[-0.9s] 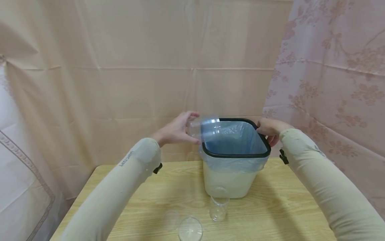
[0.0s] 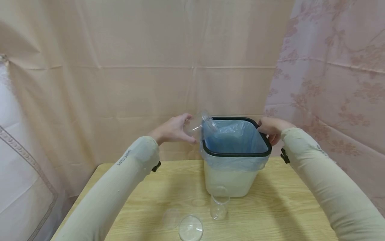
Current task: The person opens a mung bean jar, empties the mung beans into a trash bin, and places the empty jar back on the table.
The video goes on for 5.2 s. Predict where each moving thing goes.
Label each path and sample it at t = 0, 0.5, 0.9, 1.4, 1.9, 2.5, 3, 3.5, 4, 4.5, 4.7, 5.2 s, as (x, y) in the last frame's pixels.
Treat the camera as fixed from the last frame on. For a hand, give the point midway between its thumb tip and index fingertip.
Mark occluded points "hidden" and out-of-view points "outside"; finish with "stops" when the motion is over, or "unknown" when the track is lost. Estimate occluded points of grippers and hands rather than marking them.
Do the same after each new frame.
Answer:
left hand: (196, 129) (192, 131) (190, 133) (186, 135) (173, 137) (163, 145) (156, 152) (150, 157) (149, 162) (146, 172) (147, 178) (147, 185)

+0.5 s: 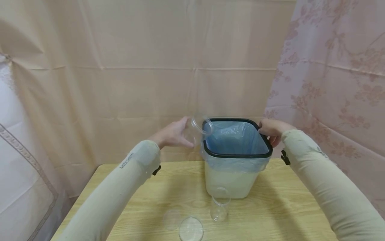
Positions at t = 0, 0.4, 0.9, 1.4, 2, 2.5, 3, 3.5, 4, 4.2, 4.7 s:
left hand: (193, 132) (192, 133) (187, 136) (174, 138) (164, 146) (157, 152) (150, 157) (150, 162) (147, 172) (147, 178) (147, 186)

